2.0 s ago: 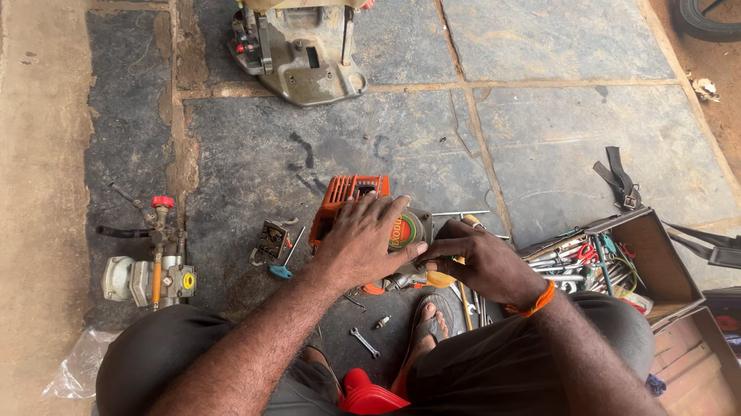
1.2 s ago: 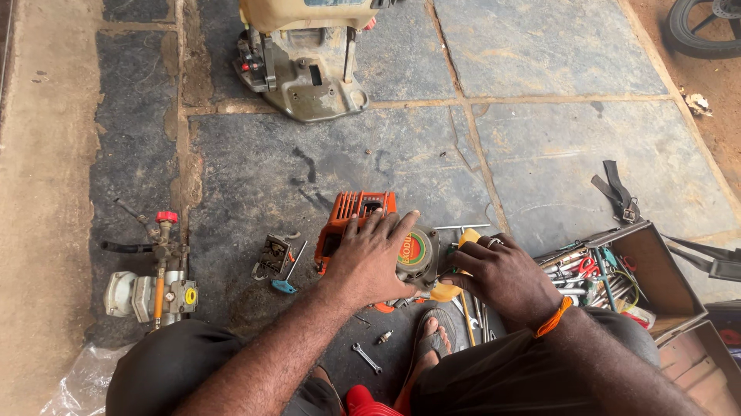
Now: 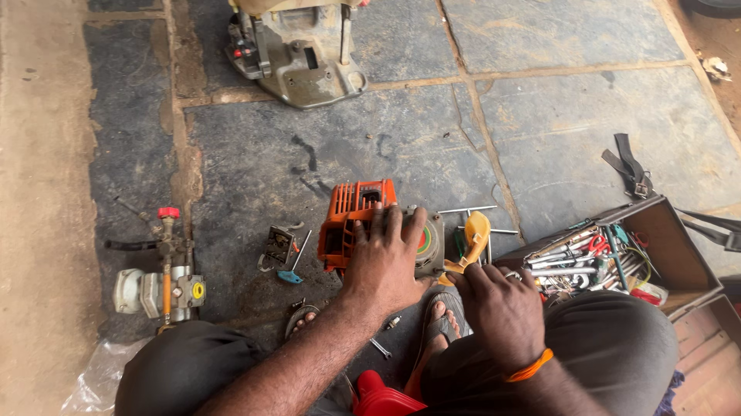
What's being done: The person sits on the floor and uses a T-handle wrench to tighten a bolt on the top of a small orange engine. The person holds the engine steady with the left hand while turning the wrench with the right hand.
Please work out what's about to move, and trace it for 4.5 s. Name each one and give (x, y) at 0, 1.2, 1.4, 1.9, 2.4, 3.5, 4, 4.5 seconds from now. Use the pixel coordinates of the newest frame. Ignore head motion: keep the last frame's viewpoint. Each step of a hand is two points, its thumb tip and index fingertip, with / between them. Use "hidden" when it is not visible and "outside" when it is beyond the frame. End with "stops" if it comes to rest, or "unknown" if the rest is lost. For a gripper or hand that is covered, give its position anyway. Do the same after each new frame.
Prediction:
right hand: (453, 278)/(472, 286) (462, 273)/(455, 261) (461, 266)/(450, 255) (463, 267)/(448, 257) (461, 269)/(444, 257) (454, 277)/(443, 258) (453, 275)/(462, 253) (454, 274)/(467, 258)

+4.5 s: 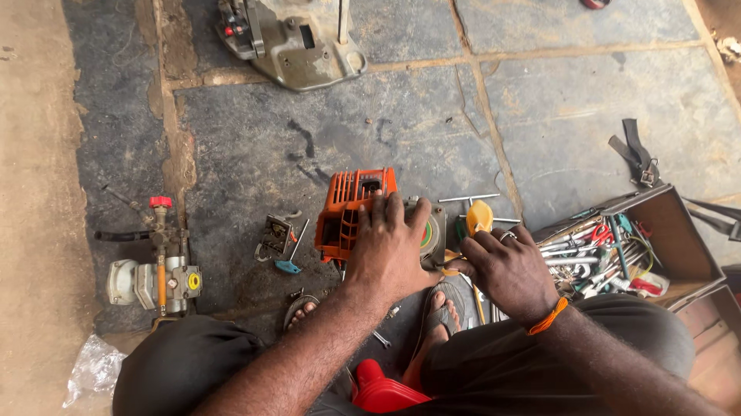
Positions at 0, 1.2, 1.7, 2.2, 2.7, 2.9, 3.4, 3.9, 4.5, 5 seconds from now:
small dark hex wrench: (446, 267) (456, 236) (446, 204) (444, 204) (442, 206) (441, 207) (452, 198) (448, 215) (446, 193) (443, 200)
right hand: (456, 266)/(470, 250) (468, 246)/(455, 232) (454, 205)/(449, 196) (455, 206)/(449, 197) (453, 209)/(444, 202) (452, 207)/(443, 202) (451, 212)/(460, 187) (446, 227)/(459, 206) (453, 209)/(453, 199) (454, 202)/(443, 194)

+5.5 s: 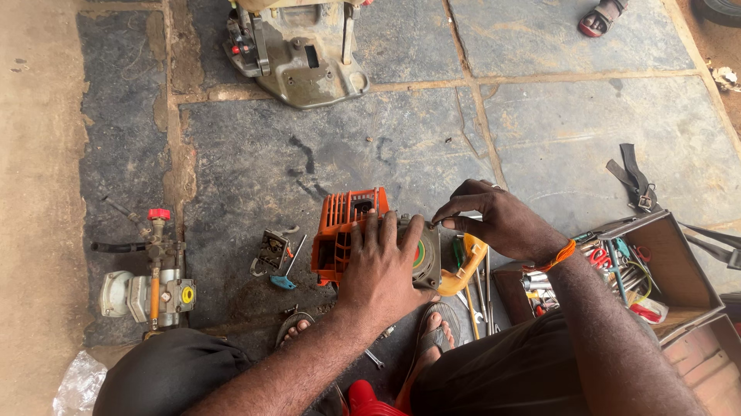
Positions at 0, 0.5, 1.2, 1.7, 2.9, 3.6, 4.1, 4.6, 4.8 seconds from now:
small dark hex wrench: (437, 224) (436, 221) (438, 222) (442, 217) (445, 208) (444, 236) (443, 232) (445, 239) (448, 243)
left hand: (433, 296)/(417, 214) (434, 295)/(414, 214) (434, 291)/(418, 211) (435, 290)/(416, 211) (450, 275)/(417, 206) (428, 284)/(424, 216) (429, 281)/(422, 219) (433, 282)/(426, 228) (437, 286)/(430, 222)
right hand: (445, 229)/(437, 220) (443, 226)/(435, 217) (444, 222)/(436, 219) (451, 222)/(454, 206) (450, 216)/(447, 206) (455, 236)/(451, 231) (451, 233)/(446, 229) (453, 234)/(447, 235) (455, 241)/(450, 242)

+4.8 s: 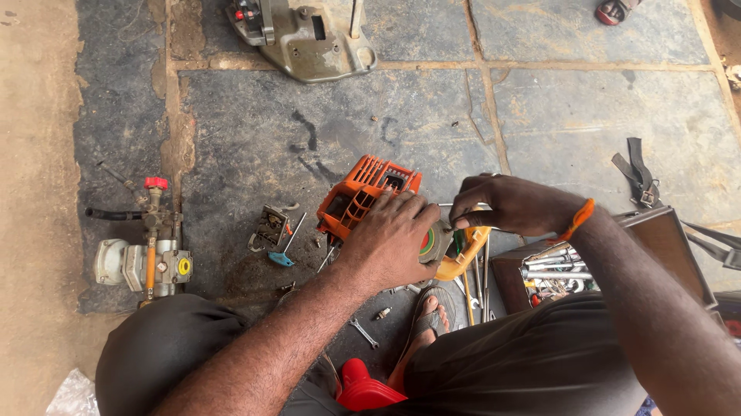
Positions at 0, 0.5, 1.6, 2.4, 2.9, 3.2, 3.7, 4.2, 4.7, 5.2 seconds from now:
small orange engine: (383, 217) (380, 215) (377, 215) (377, 221) (383, 226) (380, 237) (385, 241) stops
small dark hex wrench: (450, 228) (451, 223) (453, 232) (460, 182) (464, 203) (470, 199) (476, 209) (457, 228) (454, 234) (451, 241)
left hand: (437, 270)/(434, 206) (432, 266)/(426, 208) (432, 260)/(425, 213) (427, 242)/(409, 185) (433, 255)/(410, 189) (443, 244)/(391, 173) (424, 248)/(382, 187) (409, 234)/(365, 177) (385, 267)/(399, 171) (385, 264)/(395, 172)
right hand: (458, 225)/(453, 227) (456, 231)/(457, 207) (444, 232)/(472, 228) (467, 197)/(466, 181) (467, 216)/(461, 215) (472, 213)/(474, 204) (470, 225)/(476, 205) (462, 240)/(463, 230) (458, 245)/(458, 232) (459, 250)/(458, 236)

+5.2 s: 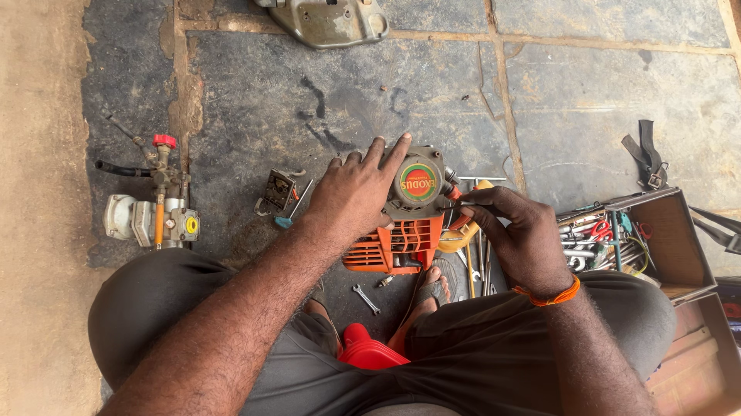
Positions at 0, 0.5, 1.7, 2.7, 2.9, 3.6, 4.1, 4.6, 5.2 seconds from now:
small dark hex wrench: (457, 206) (450, 210) (449, 222) (532, 190) (508, 199) (482, 207) (453, 209) stops
left hand: (390, 230)/(404, 136) (386, 228)/(399, 138) (422, 213)/(438, 159) (457, 234)/(473, 178) (449, 228)/(444, 197) (465, 182)/(443, 161) (458, 160)/(445, 155) (465, 161)/(441, 154) (463, 166)/(442, 157)
right hand: (465, 214)/(465, 201) (474, 225)/(469, 211) (447, 239)/(441, 202) (566, 164)/(539, 177) (547, 171)/(522, 183) (490, 199)/(473, 202) (463, 216)/(457, 211) stops

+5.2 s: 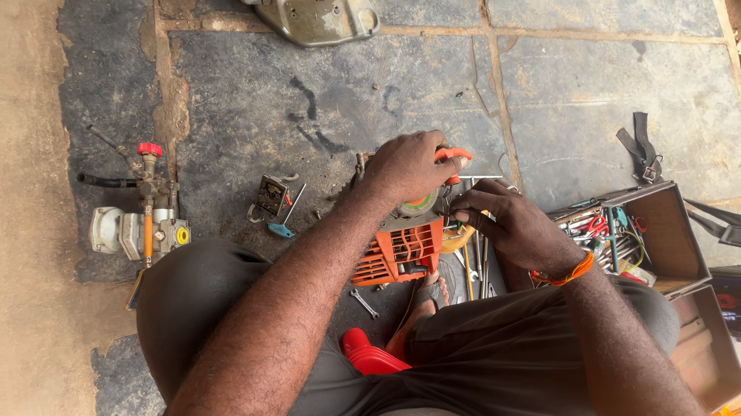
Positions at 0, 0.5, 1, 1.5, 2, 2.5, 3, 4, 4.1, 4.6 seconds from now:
small dark hex wrench: (448, 210) (447, 209) (449, 210) (448, 213) (445, 216) (452, 221) (423, 261) hidden hidden hidden
left hand: (460, 168)/(438, 158) (462, 168)/(438, 159) (461, 168)/(440, 163) (461, 172)/(439, 162) (462, 169)/(438, 163) (464, 168)/(436, 162) (461, 162)/(439, 156) (246, 229)/(239, 220) (255, 252)/(248, 242) (264, 256)/(263, 241)
right hand: (459, 221)/(450, 211) (463, 221)/(451, 212) (463, 220)/(455, 205) (459, 219)/(448, 205) (456, 222)/(449, 210) (460, 232)/(470, 220) (421, 262)/(427, 249) (484, 299)/(473, 280) (548, 281)/(543, 260) (646, 269)/(641, 269)

